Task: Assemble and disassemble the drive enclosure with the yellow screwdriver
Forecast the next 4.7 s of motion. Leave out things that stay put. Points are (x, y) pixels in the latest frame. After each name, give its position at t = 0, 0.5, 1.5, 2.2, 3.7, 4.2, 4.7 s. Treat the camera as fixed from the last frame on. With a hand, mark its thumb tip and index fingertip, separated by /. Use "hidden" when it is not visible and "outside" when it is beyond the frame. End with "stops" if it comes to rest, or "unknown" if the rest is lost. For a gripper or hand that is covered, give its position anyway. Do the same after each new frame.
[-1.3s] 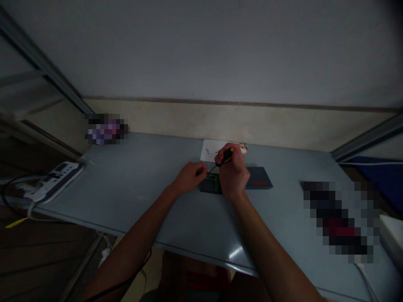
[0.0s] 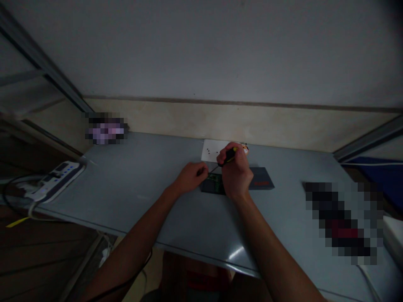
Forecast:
black and yellow screwdriver: (228, 156) (226, 157) (228, 156) (225, 157) (228, 157) (233, 155) (241, 152)
right hand: (239, 147)/(228, 150) (236, 149)/(226, 151) (238, 148)/(228, 150) (237, 148)/(226, 151) (239, 148)/(228, 151) (247, 145)/(235, 148) (257, 143)/(245, 145)

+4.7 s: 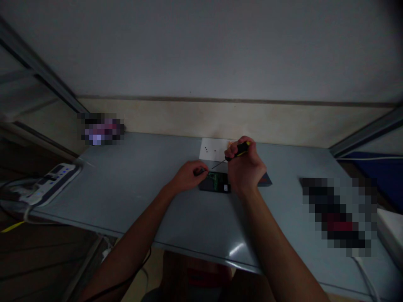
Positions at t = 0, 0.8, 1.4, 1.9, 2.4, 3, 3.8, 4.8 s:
black and yellow screwdriver: (238, 150) (249, 151) (246, 156) (249, 156) (250, 156) stops
green circuit board: (217, 181) (217, 181) (217, 181) (217, 181) (217, 181) (217, 181) (229, 192) (224, 202)
dark gray enclosure tray: (211, 186) (211, 186) (211, 186) (211, 186) (211, 186) (211, 186) (209, 173) (214, 174)
left hand: (206, 173)/(208, 174) (206, 172)/(207, 173) (205, 171)/(206, 172) (206, 170)/(206, 171) (217, 158)/(218, 156) (227, 167)/(229, 159) (238, 207)/(242, 189) (218, 195)/(226, 188)
right hand: (254, 140)/(242, 143) (242, 144)/(236, 146) (239, 152)/(238, 152) (243, 151)/(242, 154) (243, 152)/(244, 155) (243, 152)/(243, 156) (242, 152)/(242, 156) (240, 157)/(240, 157)

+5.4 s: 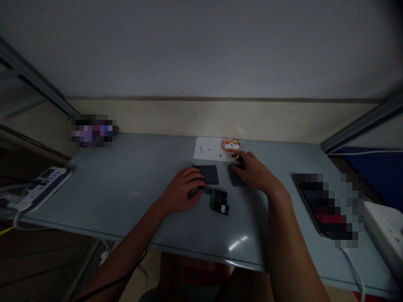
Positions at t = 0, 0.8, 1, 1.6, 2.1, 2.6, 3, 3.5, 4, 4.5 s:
black and yellow screwdriver: (241, 161) (233, 160) stops
left hand: (201, 190)/(207, 187) (206, 190)/(208, 188) (198, 178)/(202, 174) (198, 177)/(199, 167) (199, 185)/(203, 173) (197, 180)/(202, 175) stops

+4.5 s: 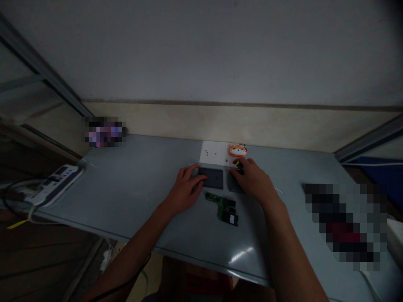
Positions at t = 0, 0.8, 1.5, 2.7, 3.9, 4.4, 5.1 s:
black and yellow screwdriver: (240, 166) (240, 167) (240, 166) (241, 165) (237, 219) (241, 217) (234, 177)
green circuit board: (224, 207) (224, 207) (224, 207) (224, 207) (220, 209) (220, 202) (225, 166)
left hand: (201, 183)/(207, 178) (200, 183)/(207, 178) (200, 183)/(207, 178) (206, 182)/(210, 176) (204, 171)/(207, 168) (203, 169)/(206, 166) (202, 173)/(205, 171)
right hand: (233, 169)/(235, 163) (233, 169)/(235, 162) (233, 169)/(235, 163) (234, 169)/(237, 161) (223, 222)/(222, 203) (223, 212)/(223, 199) (223, 176)/(226, 166)

